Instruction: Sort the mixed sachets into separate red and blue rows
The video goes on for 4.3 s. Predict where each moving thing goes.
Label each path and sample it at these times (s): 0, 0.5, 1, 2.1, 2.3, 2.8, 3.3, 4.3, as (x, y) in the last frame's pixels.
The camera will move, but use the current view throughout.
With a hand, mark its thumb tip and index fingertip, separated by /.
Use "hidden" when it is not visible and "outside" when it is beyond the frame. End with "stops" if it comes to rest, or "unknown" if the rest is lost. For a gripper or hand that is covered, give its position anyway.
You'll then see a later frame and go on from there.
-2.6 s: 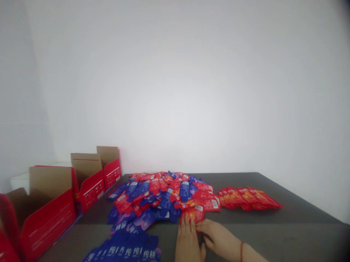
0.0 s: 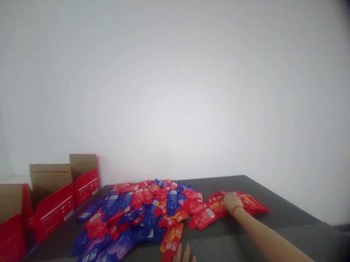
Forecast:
red and orange sachet: (203, 218) (201, 220) (199, 220) outside outside outside (273, 230) (247, 202)
right hand: (222, 201)/(224, 196) (210, 216)/(205, 206) (204, 221)/(197, 218) outside outside outside/(221, 252) (276, 236)/(263, 225) (255, 206)/(243, 195)

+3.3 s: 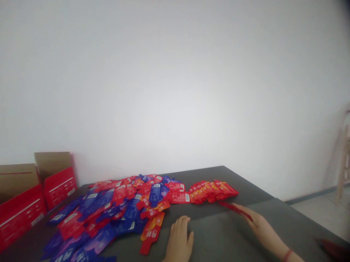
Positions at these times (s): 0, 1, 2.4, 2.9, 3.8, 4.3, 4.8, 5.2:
red and orange sachet: (236, 210) (222, 190) hidden hidden hidden hidden hidden hidden
red and orange sachet: (179, 197) (179, 197) (184, 219) (190, 252) (191, 252) (211, 223) (211, 189) hidden
left hand: (188, 235)/(190, 220) (199, 217)/(197, 202) (185, 233)/(182, 224) (175, 238)/(177, 244) outside/(184, 246) (187, 226)/(190, 221) (207, 196)/(204, 185) (210, 197)/(210, 191)
right hand: (239, 214)/(231, 207) (227, 192)/(218, 184) (198, 244)/(184, 220) (189, 243)/(191, 252) outside/(191, 245) (215, 217)/(212, 224) (215, 185)/(210, 181) (208, 190)/(206, 187)

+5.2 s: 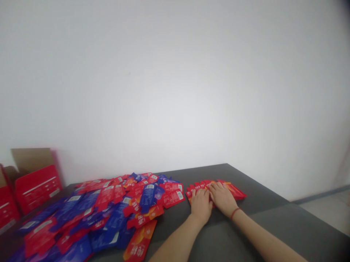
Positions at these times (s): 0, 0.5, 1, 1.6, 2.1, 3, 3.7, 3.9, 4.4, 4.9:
left hand: (212, 201)/(212, 193) (201, 202)/(194, 188) (213, 206)/(205, 188) (211, 201)/(204, 184) (210, 201)/(203, 184) (213, 203)/(203, 184) (212, 203)/(200, 183) (211, 202)/(199, 182) (214, 201)/(201, 183) (212, 199)/(203, 184)
right hand: (210, 192)/(208, 188) (233, 183)/(230, 179) (221, 190)/(223, 184) (224, 198)/(224, 181) (223, 200)/(224, 182) (202, 176)/(205, 177) (201, 178)/(201, 175) (198, 181)/(198, 179) (223, 179)/(223, 177) (227, 184)/(230, 186)

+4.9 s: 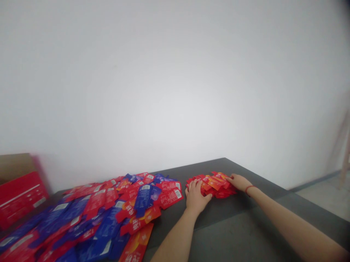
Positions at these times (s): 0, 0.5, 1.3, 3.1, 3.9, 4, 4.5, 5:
red and orange sachet: (170, 197) (171, 199) outside (251, 212) (260, 218) stops
red and orange sachet: (136, 245) (136, 245) (136, 245) (136, 245) (145, 261) outside outside outside
left hand: (211, 195)/(202, 181) (188, 210)/(185, 193) outside outside/(163, 255) outside outside outside outside
right hand: (226, 179)/(229, 180) (196, 203)/(189, 193) outside (241, 216)/(238, 204) outside outside outside outside

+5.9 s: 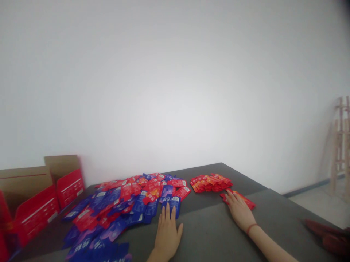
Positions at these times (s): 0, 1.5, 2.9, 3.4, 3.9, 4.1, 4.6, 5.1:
blue and purple sachet: (173, 207) (185, 246) outside hidden hidden hidden hidden hidden
blue and purple sachet: (115, 229) (115, 229) (115, 229) (118, 226) (165, 242) (178, 260) (185, 256) (183, 255)
left hand: (179, 226)/(174, 208) outside/(179, 236) outside (120, 228)/(116, 219) (164, 222)/(165, 225) (170, 240)/(173, 232) outside/(191, 252) outside/(179, 248)
right hand: (230, 205)/(225, 197) (193, 260)/(187, 235) outside (159, 261)/(154, 239) (172, 244)/(170, 223) (176, 236)/(176, 243) (193, 243)/(184, 233) outside/(184, 246)

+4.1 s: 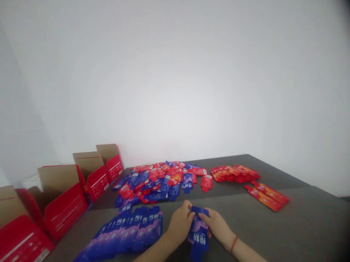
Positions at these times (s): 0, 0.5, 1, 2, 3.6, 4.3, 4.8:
blue and purple sachet: (199, 231) (205, 230) (203, 229) (150, 229) hidden hidden hidden
red and orange sachet: (207, 183) (207, 183) (207, 183) (207, 183) (195, 196) (201, 201) (215, 213)
left hand: (191, 215)/(193, 209) (202, 252)/(211, 227) (201, 245)/(200, 223) (129, 218)/(136, 214) (195, 187)/(190, 181) (199, 204)/(198, 203) (218, 224)/(214, 206)
right hand: (196, 213)/(197, 219) (213, 222)/(204, 213) (212, 240)/(204, 222) (163, 230)/(155, 217) (200, 202)/(193, 194) (207, 198)/(204, 200) (221, 209)/(215, 205)

